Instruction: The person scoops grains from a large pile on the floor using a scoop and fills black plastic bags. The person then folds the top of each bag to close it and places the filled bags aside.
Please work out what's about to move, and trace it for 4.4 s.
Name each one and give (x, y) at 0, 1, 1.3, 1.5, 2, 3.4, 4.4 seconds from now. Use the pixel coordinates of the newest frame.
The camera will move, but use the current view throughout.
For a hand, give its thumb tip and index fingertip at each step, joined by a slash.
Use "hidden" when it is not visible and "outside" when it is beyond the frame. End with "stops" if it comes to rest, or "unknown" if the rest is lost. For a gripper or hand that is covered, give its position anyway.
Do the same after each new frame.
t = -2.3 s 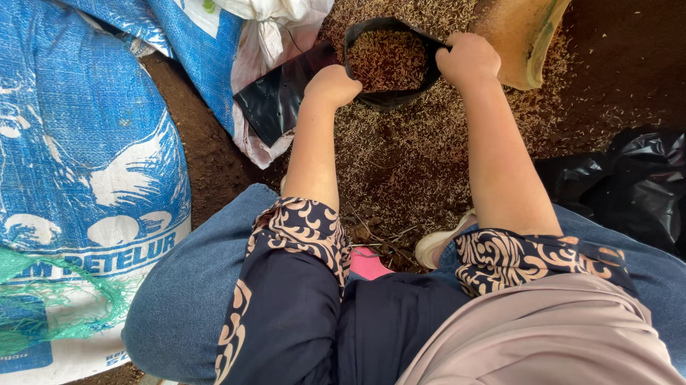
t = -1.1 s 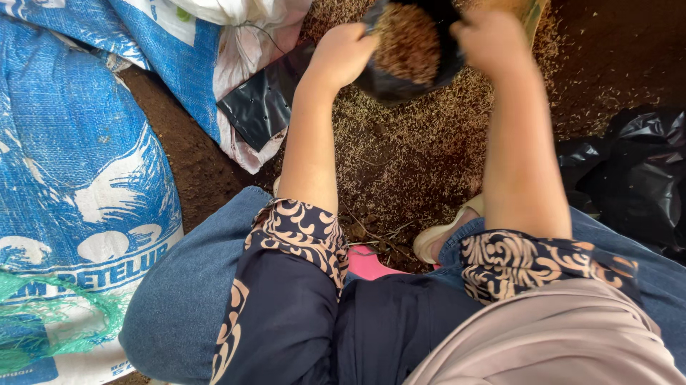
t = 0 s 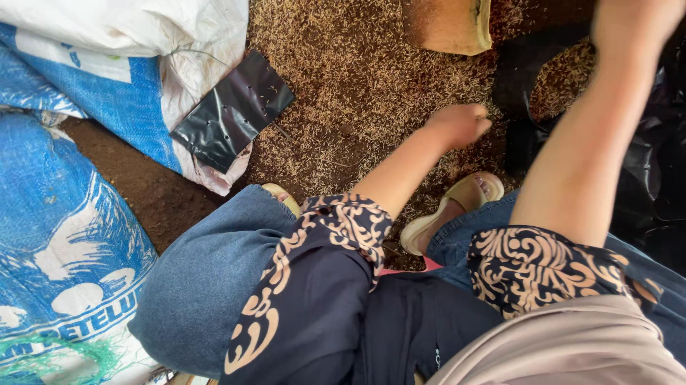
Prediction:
black plastic bag filled with grain: (549, 77) (569, 92) stops
black plastic bag: hidden hidden hidden hidden (261, 115) (285, 152) (205, 175)
flat folded black plastic bags: (234, 111) (241, 106) (245, 105) (278, 85) (281, 144) (317, 230) (294, 221)
left hand: (488, 123)/(483, 116) (276, 116)/(266, 100) (268, 102)/(264, 103) (276, 102)/(271, 106) (284, 132)/(288, 130) (300, 172)/(301, 168) (213, 191)/(209, 180)
right hand: outside (362, 36)/(397, 12) (318, 91)/(312, 85) (285, 104)/(303, 75) (297, 144)/(285, 140) (322, 157)/(313, 159) (322, 140)/(316, 140)

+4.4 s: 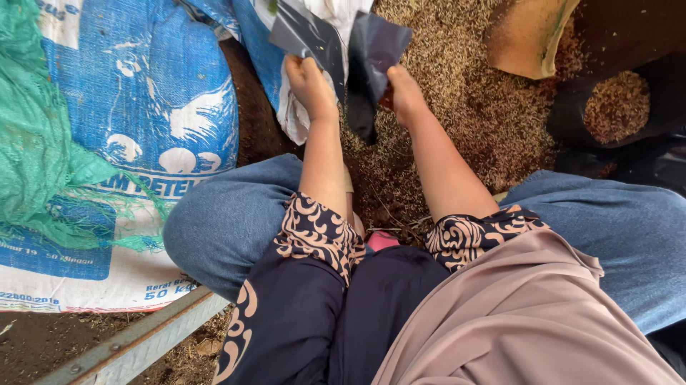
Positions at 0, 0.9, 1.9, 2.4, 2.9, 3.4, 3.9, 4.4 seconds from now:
black plastic bag: (309, 43) (370, 51) (373, 52) (370, 52) (380, 62) (376, 49) (416, 41) (404, 93)
flat folded black plastic bags: (373, 66) (346, 74) stops
left hand: (309, 58)/(309, 51) (373, 59)/(373, 58) (375, 68)/(376, 70) (372, 71)/(372, 73) (352, 69)/(351, 73) (377, 78)/(360, 77) (389, 80)/(381, 79) (368, 65)/(386, 76)
right hand: (393, 72)/(387, 76) (381, 56)/(377, 52) (384, 61)/(383, 67) (379, 63)/(379, 68) (405, 58)/(407, 60) (382, 77)/(381, 80) (422, 61)/(425, 54) (425, 73)/(417, 72)

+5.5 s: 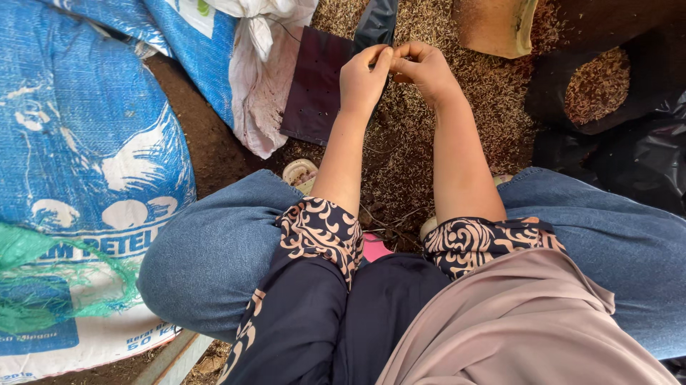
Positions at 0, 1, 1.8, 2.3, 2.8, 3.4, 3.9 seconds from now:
black plastic bag: (376, 27) (410, 51) (427, 44) (446, 40) (402, 41) (416, 46) (394, 62)
left hand: (389, 51)/(386, 45) (389, 31)/(388, 34) (416, 46)/(408, 46) (436, 76)/(431, 62) (401, 46)/(397, 50) (407, 64)/(388, 8) (371, 49)/(375, 42)
right hand: (390, 60)/(393, 60) (432, 30)/(437, 34) (447, 37)/(444, 48) (456, 44)/(448, 53) (431, 32)/(424, 41) (445, 26)/(440, 30) (418, 68)/(424, 55)

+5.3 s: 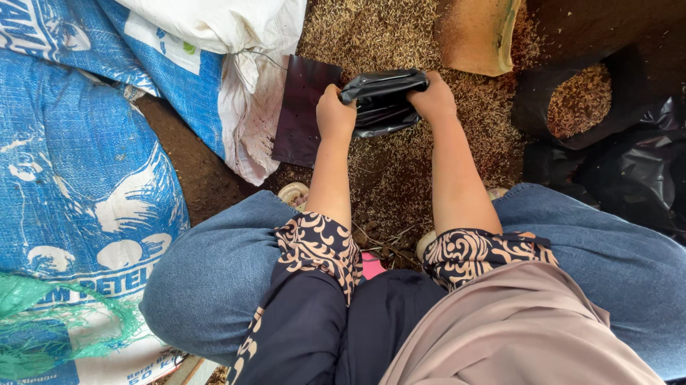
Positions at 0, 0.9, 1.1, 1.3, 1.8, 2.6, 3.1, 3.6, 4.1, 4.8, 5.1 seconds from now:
black plastic bag: (383, 101) (366, 81) (381, 84) (381, 77) (312, 41) (334, 58) (334, 58) (334, 58) (334, 58) (332, 96) (337, 78)
yellowish curved scoop: (477, 33) (477, 33) (477, 33) (477, 33) (476, 22) outside outside outside (482, 5) (450, 44) (455, 39)
left hand: (353, 101)/(340, 96) (336, 98)/(323, 87) (349, 100)/(341, 76) (347, 105)/(336, 85) (302, 79)/(312, 100) (412, 45)/(371, 31) (415, 10)/(374, 6) (454, 4)/outside (434, 51)/(434, 10) (327, 139)/(308, 100) (316, 67)/(315, 70)
right hand: (412, 91)/(422, 77) (401, 70)/(406, 55) (380, 102)/(370, 90) (373, 116)/(378, 70) (504, 3)/outside outside (556, 17)/outside (497, 25)/outside (478, 28)/outside (464, 53)/(481, 35) (482, 42)/(479, 41)

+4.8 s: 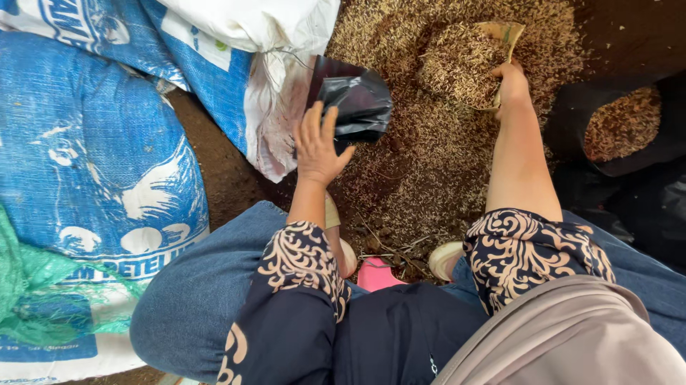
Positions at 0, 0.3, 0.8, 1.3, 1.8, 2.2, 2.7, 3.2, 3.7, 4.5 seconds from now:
black plastic bag: (356, 105) (362, 87) (413, 79) (394, 95) (391, 84) (405, 88) (402, 78) (393, 67) (416, 55) (421, 54)
yellowish curved scoop: (479, 64) (484, 60) (491, 45) (428, 44) (505, 24) (532, 21) stops
left hand: (348, 147)/(334, 108) (344, 77)/(343, 79) (401, 60)/(399, 62) (375, 70)/(374, 68) (358, 76)/(356, 82) (375, 83)/(375, 69) (368, 71)/(354, 70) (356, 57)/(351, 69) (380, 48)/(373, 49) (377, 79)/(376, 77)
right hand: (492, 73)/(511, 57) (512, 65)/(508, 63) (524, 36)/outside (434, 58)/outside (533, 19)/outside (423, 54)/(428, 49) (442, 41)/(459, 37) (440, 66)/(440, 77) (461, 11)/(472, 6) (429, 42)/(436, 43)

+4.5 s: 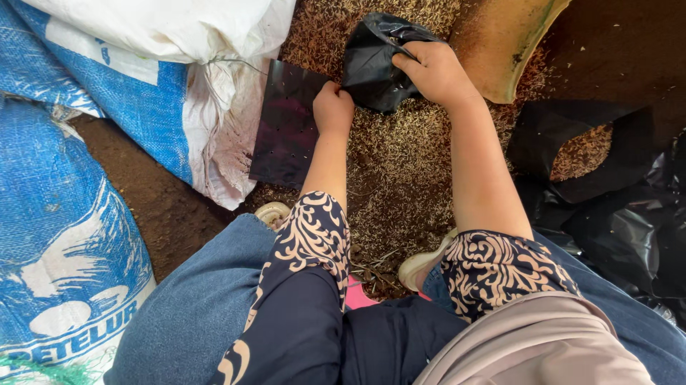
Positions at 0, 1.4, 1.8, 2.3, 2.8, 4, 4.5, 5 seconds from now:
black plastic bag: (384, 62) (401, 68) (403, 62) (393, 79) (401, 72) (418, 68) (424, 57) (418, 57)
left hand: (340, 89)/(338, 87) (371, 88)/(370, 100) (370, 80)/(360, 99) (369, 71)/(349, 42) (362, 57)/(358, 52) (395, 72)/(387, 75) (430, 83)/(423, 84) (424, 95)/(409, 88)
right hand: (396, 60)/(403, 60) (372, 90)/(379, 93) (376, 85)/(374, 90) (394, 67)/(394, 63) (436, 61)/(441, 52) (420, 63)/(405, 62) (415, 82)/(415, 82) (412, 71)/(410, 73)

